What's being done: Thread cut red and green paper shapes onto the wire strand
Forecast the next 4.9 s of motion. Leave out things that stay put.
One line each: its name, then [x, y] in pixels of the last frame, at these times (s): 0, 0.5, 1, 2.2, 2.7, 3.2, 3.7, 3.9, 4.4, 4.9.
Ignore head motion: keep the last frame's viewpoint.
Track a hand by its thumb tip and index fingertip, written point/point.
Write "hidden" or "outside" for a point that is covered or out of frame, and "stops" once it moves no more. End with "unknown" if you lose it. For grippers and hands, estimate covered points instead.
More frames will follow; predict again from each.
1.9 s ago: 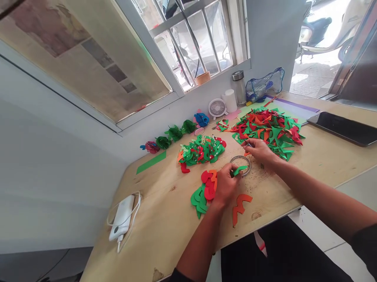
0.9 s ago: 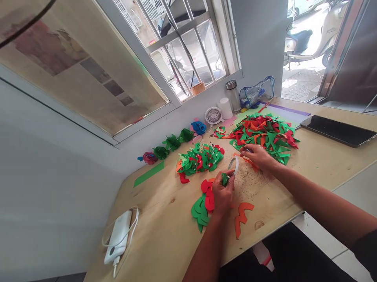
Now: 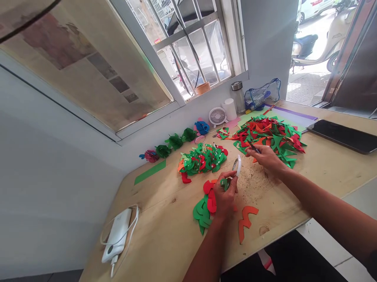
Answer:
green wavy paper cutout: [225, 184] [230, 183] [235, 184] [221, 182] hidden hidden hidden hidden hidden hidden
thin white tape roll: [237, 167] [239, 170] [235, 175] [232, 183] [233, 185] stops
small black thread snips: [254, 147] [254, 144] [259, 147] [250, 157] [246, 160] [246, 159] [245, 158] stops
left hand: [236, 177]/[236, 174] [239, 179]/[238, 172] [239, 184]/[240, 169] [230, 174]/[230, 174] [231, 175]/[232, 175] [233, 175]/[233, 175] [233, 175]/[234, 176] [230, 175]/[231, 174] [231, 176]/[233, 176] [234, 176]/[235, 177]
right hand: [246, 150]/[246, 155] [245, 152]/[248, 154] [246, 154]/[248, 155] [245, 150]/[239, 158] [243, 155]/[240, 167] [242, 155]/[241, 167] [241, 156]/[243, 168] [241, 156]/[243, 167] [241, 160]/[241, 169] [241, 161]/[247, 171]

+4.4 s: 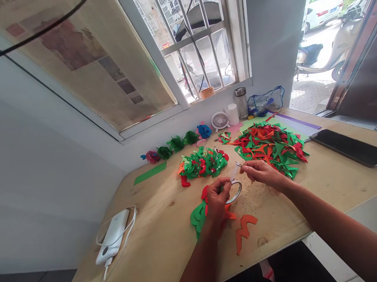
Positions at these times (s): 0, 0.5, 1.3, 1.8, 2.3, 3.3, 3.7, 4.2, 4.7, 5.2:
right hand: [241, 167]/[241, 177] [241, 168]/[247, 178] [241, 167]/[246, 174] [241, 171]/[240, 178] [240, 173]/[240, 179] [240, 172]/[242, 179] [240, 171]/[244, 177] [240, 171]/[247, 178] [239, 174]/[240, 179] [239, 175]/[240, 180]

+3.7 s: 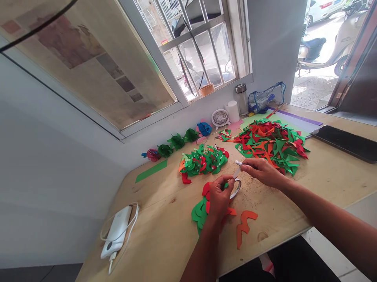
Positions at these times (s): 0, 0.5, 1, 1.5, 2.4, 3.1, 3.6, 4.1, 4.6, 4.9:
green wavy paper cutout: [226, 186] [222, 184] [225, 185] [226, 186] [220, 184] [222, 185] [222, 184] [234, 179] [245, 174] [244, 173]
thin white tape roll: [234, 189] [232, 186] [234, 188] [234, 187] [231, 186] [233, 187] [232, 185] [226, 168] [247, 179] [248, 181]
small black thread snips: [242, 164] [244, 165] [244, 167] [244, 168] [244, 167] [244, 169] [243, 168] [249, 159] stops
left hand: [235, 179]/[236, 180] [230, 178]/[230, 177] [234, 179]/[235, 179] [235, 180]/[236, 180] [229, 177]/[230, 177] [231, 177]/[231, 177] [230, 177]/[231, 176] [228, 171]/[228, 165] [253, 173]/[250, 162] [249, 172]/[255, 174]
right hand: [240, 168]/[245, 174] [240, 168]/[247, 175] [240, 171]/[240, 176] [239, 172]/[241, 177] [239, 171]/[242, 175] [238, 173]/[244, 178] [238, 172]/[244, 175] [243, 162]/[247, 163] [246, 159]/[249, 160] [246, 160]/[248, 161]

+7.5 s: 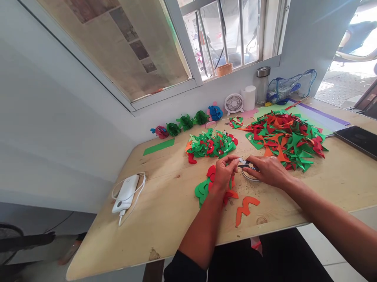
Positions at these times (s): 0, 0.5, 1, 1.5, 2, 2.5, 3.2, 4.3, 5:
green wavy paper cutout: [230, 183] [230, 185] hidden hidden hidden [234, 167] hidden [234, 182] [235, 182]
left hand: [240, 159]/[240, 159] [242, 159]/[240, 161] [235, 158]/[232, 151] [241, 165]/[243, 152] [241, 167]/[244, 151] [239, 165]/[236, 146] [238, 161]/[227, 147] [239, 163]/[233, 146] [238, 162]/[235, 146]
right hand: [244, 168]/[249, 166] [243, 169]/[248, 167] [245, 169]/[249, 166] [245, 168]/[249, 166] [245, 169]/[249, 167] [245, 169]/[250, 168] [247, 167]/[250, 165] [251, 158]/[248, 157] [246, 165]/[251, 169]

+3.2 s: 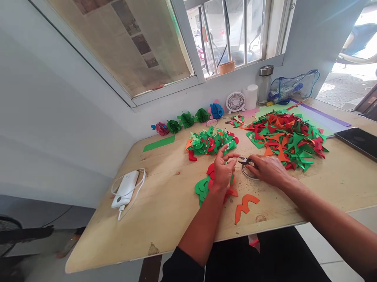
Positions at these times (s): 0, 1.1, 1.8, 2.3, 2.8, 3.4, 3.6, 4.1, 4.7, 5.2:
green wavy paper cutout: hidden [234, 180] [235, 180] [236, 178] [235, 177] [233, 178] [234, 165] [244, 149] [244, 149] [242, 145]
left hand: [238, 159]/[228, 145] [240, 161]/[234, 144] [239, 160]/[236, 144] [229, 150]/[239, 147] [225, 149]/[239, 147] [225, 147]/[238, 148] [232, 150]/[230, 144] [238, 157]/[227, 145] [235, 156]/[225, 144] [233, 155]/[224, 143]
right hand: [247, 165]/[250, 164] [251, 156]/[248, 155] [247, 163]/[251, 168] [245, 164]/[246, 166] [238, 166]/[239, 165] [233, 168]/[230, 158] [238, 157]/[239, 147] [247, 145]/[251, 136] [249, 142]/[252, 135] [237, 159]/[236, 160]

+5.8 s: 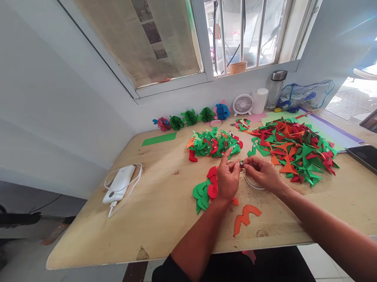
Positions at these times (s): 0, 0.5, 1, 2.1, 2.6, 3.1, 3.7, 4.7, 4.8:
green wavy paper cutout: [252, 152] [252, 152] [253, 152] [245, 153] [248, 153] [247, 153] [245, 154] [236, 162] [235, 164]
left hand: [241, 163]/[233, 148] [242, 164]/[234, 149] [242, 164]/[234, 150] [235, 159]/[223, 147] [238, 160]/[224, 149] stops
right hand: [243, 165]/[244, 169] [243, 165]/[244, 169] [243, 166]/[243, 169] [244, 164]/[246, 172] [245, 161]/[252, 173] [244, 162]/[253, 173] [245, 161]/[251, 173] [240, 171]/[246, 179] [240, 172]/[247, 179]

